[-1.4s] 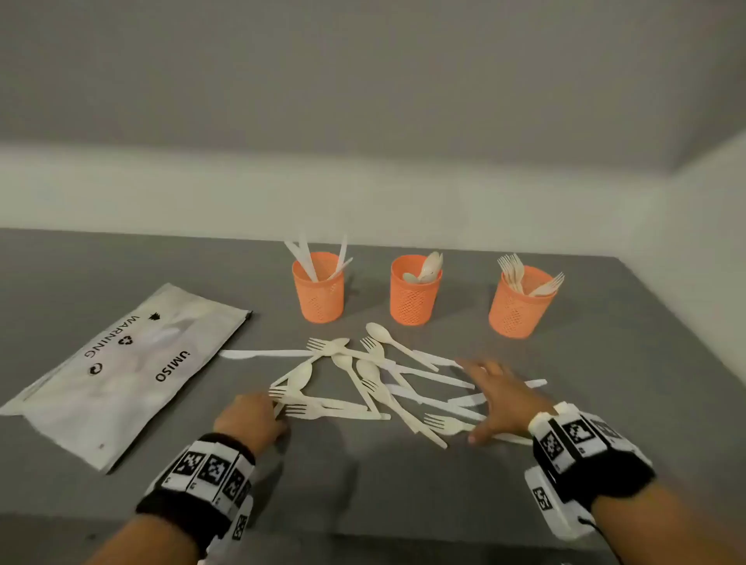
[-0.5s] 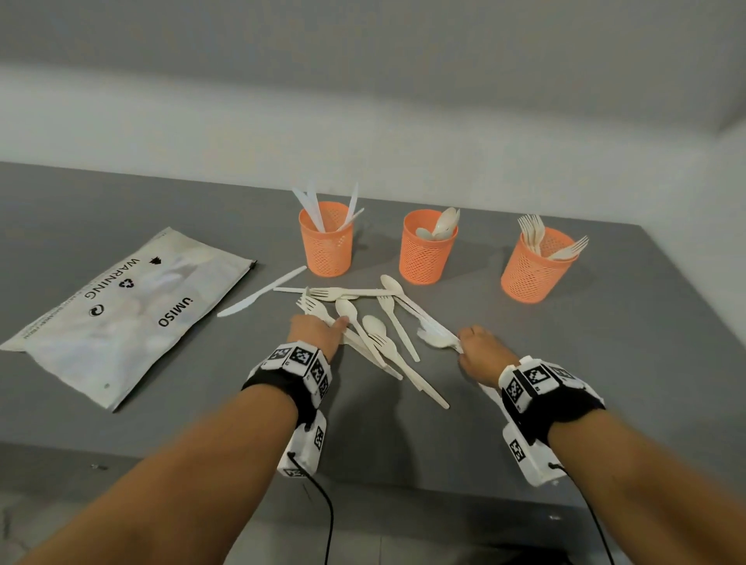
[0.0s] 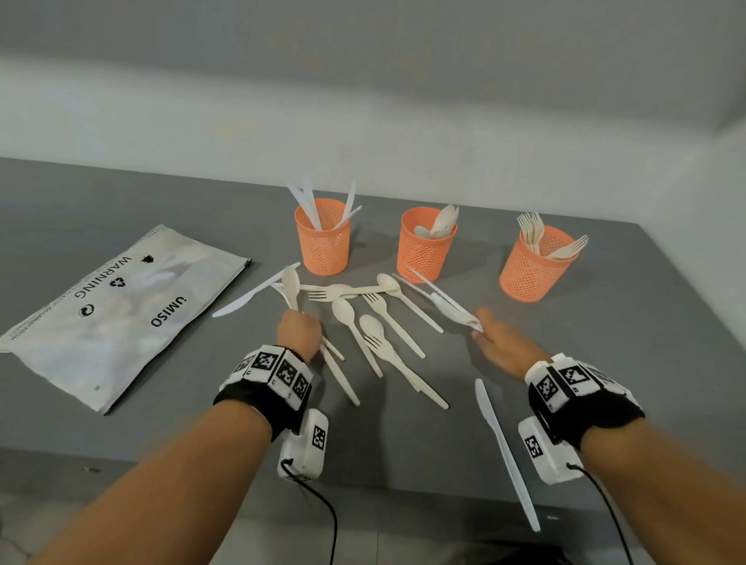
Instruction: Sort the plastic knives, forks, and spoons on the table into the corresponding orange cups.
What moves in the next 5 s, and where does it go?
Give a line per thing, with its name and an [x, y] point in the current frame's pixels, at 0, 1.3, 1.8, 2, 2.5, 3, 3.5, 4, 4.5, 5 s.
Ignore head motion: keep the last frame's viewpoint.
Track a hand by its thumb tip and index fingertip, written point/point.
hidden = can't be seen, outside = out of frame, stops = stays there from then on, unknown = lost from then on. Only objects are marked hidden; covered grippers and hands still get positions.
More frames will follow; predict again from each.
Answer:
bunch of mixed plastic cutlery: [305, 326] [329, 268] [288, 290] [272, 296] [297, 292] [392, 257] [374, 230] [312, 222] [281, 229] [262, 229]
white plastic knife: [506, 452] [500, 437] hidden hidden hidden hidden hidden hidden hidden hidden
handful of plastic spoons and forks: [385, 344] [385, 344] [372, 332] [363, 327] [380, 311] [431, 221] hidden hidden hidden hidden
left hand: [308, 312]/[307, 323] [351, 264]/[345, 268] [309, 278]/[304, 284] [292, 283]/[283, 294] [322, 284]/[311, 295] [425, 274]/[425, 259] [392, 246]/[396, 232] [339, 214]/[333, 222] [306, 225]/[311, 223] [278, 213]/[273, 223]
right hand: [474, 331]/[477, 333] [493, 462]/[501, 443] [372, 356]/[410, 345] [373, 349]/[394, 333] [394, 336]/[393, 330] [417, 217]/[408, 207] [392, 242]/[392, 206] [360, 262]/[344, 265] [319, 255]/[312, 240] [333, 285]/[337, 268]

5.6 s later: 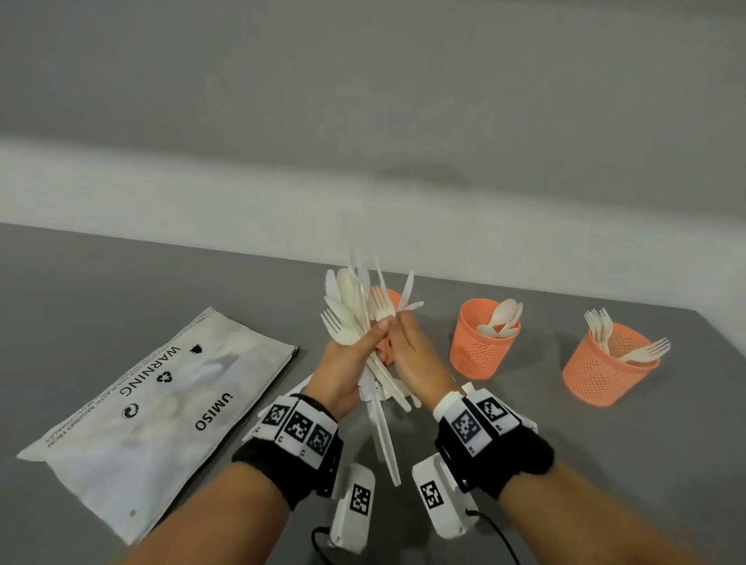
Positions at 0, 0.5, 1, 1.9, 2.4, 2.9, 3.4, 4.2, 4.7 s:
bunch of mixed plastic cutlery: [359, 332] [316, 315] [311, 309] [300, 317] [305, 306] [308, 309] [310, 308] [329, 322] [342, 338]
white plastic knife: hidden [357, 301] [336, 321] [387, 276] [375, 291] [375, 291] [375, 291] hidden hidden
white plastic knife: hidden hidden hidden hidden hidden hidden hidden [360, 282] [387, 255]
left hand: [389, 321]/[394, 320] [341, 302]/[349, 305] [345, 307]/[350, 307] [327, 311]/[335, 307] [339, 311]/[338, 315] [331, 298]/[325, 307] [338, 300]/[329, 303] [356, 329]/[364, 323] [370, 347]/[382, 352]
right hand: [389, 315]/[377, 319] [343, 337]/[347, 326] [332, 342]/[331, 337] [376, 274]/[379, 256] [324, 353]/[334, 343] [352, 355]/[353, 358] [332, 359]/[339, 347] [364, 282]/[356, 298] [364, 269]/[363, 277]

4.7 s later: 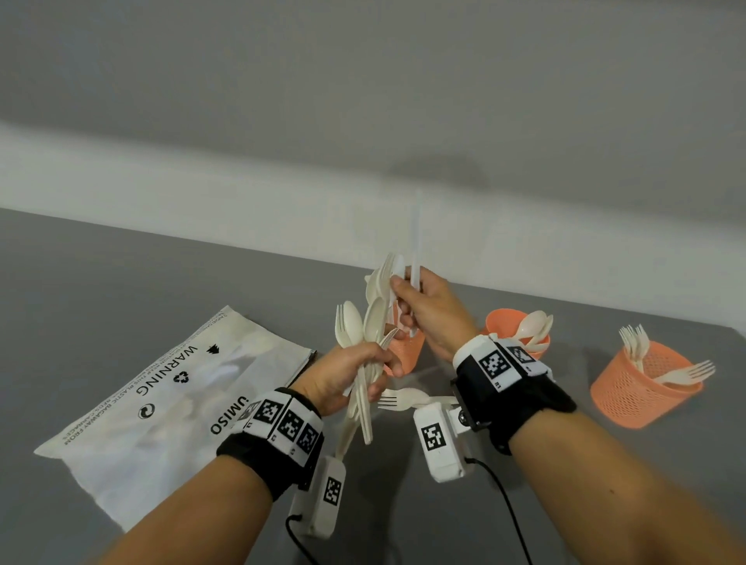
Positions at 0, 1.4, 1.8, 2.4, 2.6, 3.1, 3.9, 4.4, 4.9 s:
bunch of mixed plastic cutlery: [366, 347] [356, 327] [366, 334] [420, 361] [430, 363] [448, 357] [420, 336] [426, 334] [471, 350]
bunch of plastic forks: hidden hidden [413, 347] [464, 321] [482, 324] [495, 328] [501, 370] [505, 385] [537, 348]
left hand: [396, 359]/[407, 364] [383, 314]/[398, 313] [389, 312]/[416, 312] [454, 369]/[462, 368] [466, 369]/[474, 368] [475, 345]/[496, 359] [446, 313]/[446, 314] [441, 309]/[455, 315] [509, 364]/[521, 352]
right hand: [391, 276]/[390, 284] [376, 340]/[381, 327] [422, 336]/[411, 345] [435, 314]/[432, 326] [460, 302]/[451, 309] [480, 308]/[474, 326] [462, 366]/[461, 355] [475, 369]/[470, 380] [486, 355]/[502, 344]

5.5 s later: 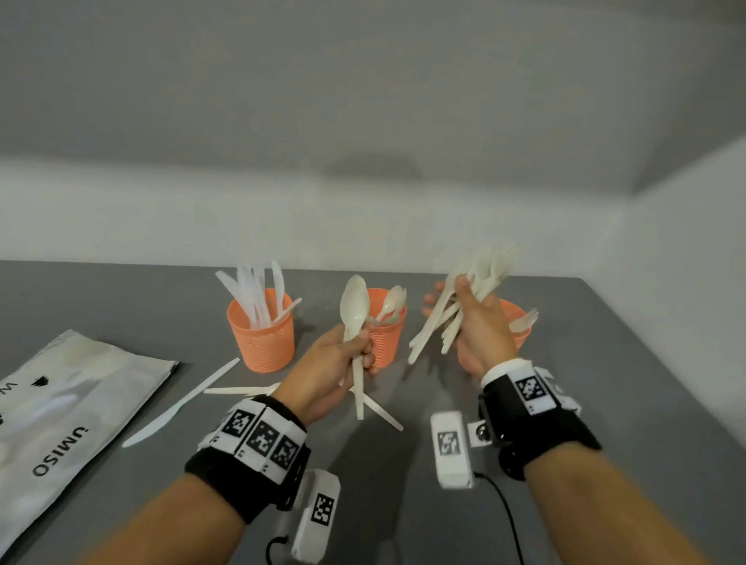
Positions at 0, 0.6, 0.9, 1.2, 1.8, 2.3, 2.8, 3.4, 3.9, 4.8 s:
bunch of mixed plastic cutlery: [356, 332] [364, 319] [368, 314] [387, 325] [383, 309] [381, 300] stops
white plastic knife: [181, 403] [181, 403] [181, 403] [181, 403] [181, 403] [181, 403] [181, 403] [189, 393] [200, 451] [282, 357]
cream plastic spoon: [375, 408] [375, 408] [375, 408] [375, 408] [375, 408] hidden hidden [284, 386] [295, 387] [346, 366]
cream plastic fork: [286, 396] [286, 396] [286, 396] [286, 396] [286, 396] [286, 396] [286, 396] [286, 396] [290, 399] [334, 367]
cream plastic spoon: [242, 390] [242, 390] [242, 390] [242, 390] [242, 390] [242, 390] [242, 390] [242, 390] [244, 396] [289, 366]
bunch of plastic forks: [464, 303] [489, 299] [485, 309] stops
left hand: [369, 328]/[381, 328] [377, 321]/[391, 327] [385, 332]/[394, 306] [402, 356]/[409, 357] unknown
right hand: [459, 275]/[444, 275] [478, 289]/[485, 278] [475, 274]/[503, 253] [366, 303]/[373, 266] unknown

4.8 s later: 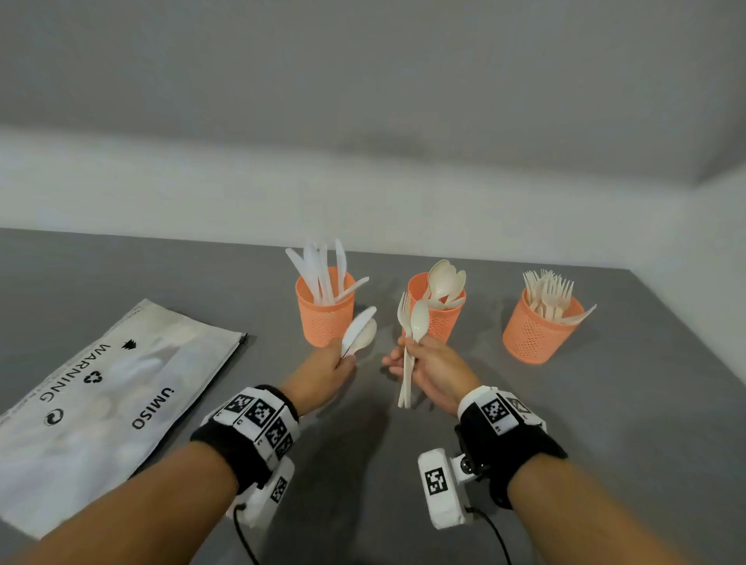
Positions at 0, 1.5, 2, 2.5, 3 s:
white plastic knife: [356, 332] [347, 290] [341, 263] hidden hidden
cream plastic spoon: [415, 344] [323, 318] [292, 305] [331, 300] [426, 297]
cream plastic fork: [406, 344] [323, 307] [295, 288] [337, 268] [456, 268]
cream plastic spoon: [360, 341] [324, 322] [293, 306] [332, 302] [424, 298]
left hand: [353, 351]/[352, 357] [344, 327]/[350, 295] [296, 302]/[319, 291] [350, 297]/[359, 301] [431, 309]/[444, 301]
right hand: [403, 338]/[395, 344] [337, 275]/[330, 277] [343, 262]/[338, 243] [347, 255]/[338, 264] [463, 250]/[464, 263]

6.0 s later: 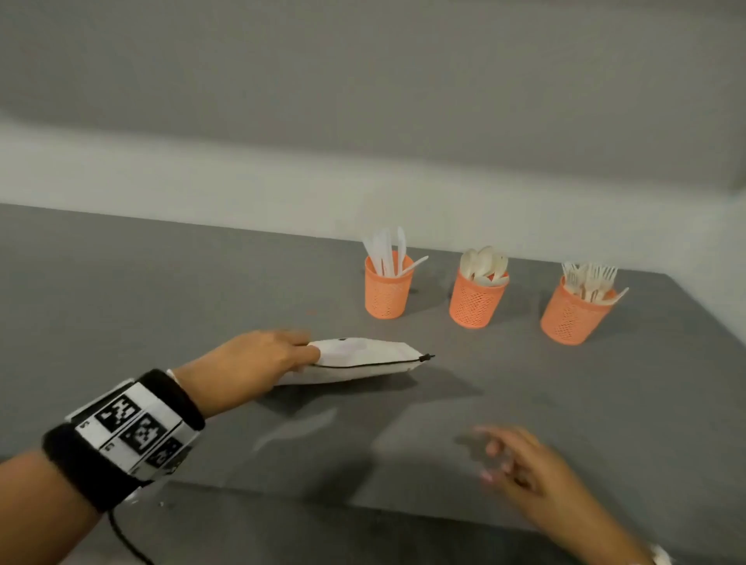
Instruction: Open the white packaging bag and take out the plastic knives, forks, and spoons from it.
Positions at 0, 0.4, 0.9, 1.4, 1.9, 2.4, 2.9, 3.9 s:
white zip packaging bag: hidden [422, 374] [401, 350] [465, 354] [474, 350] [471, 363] [455, 338] [431, 361]

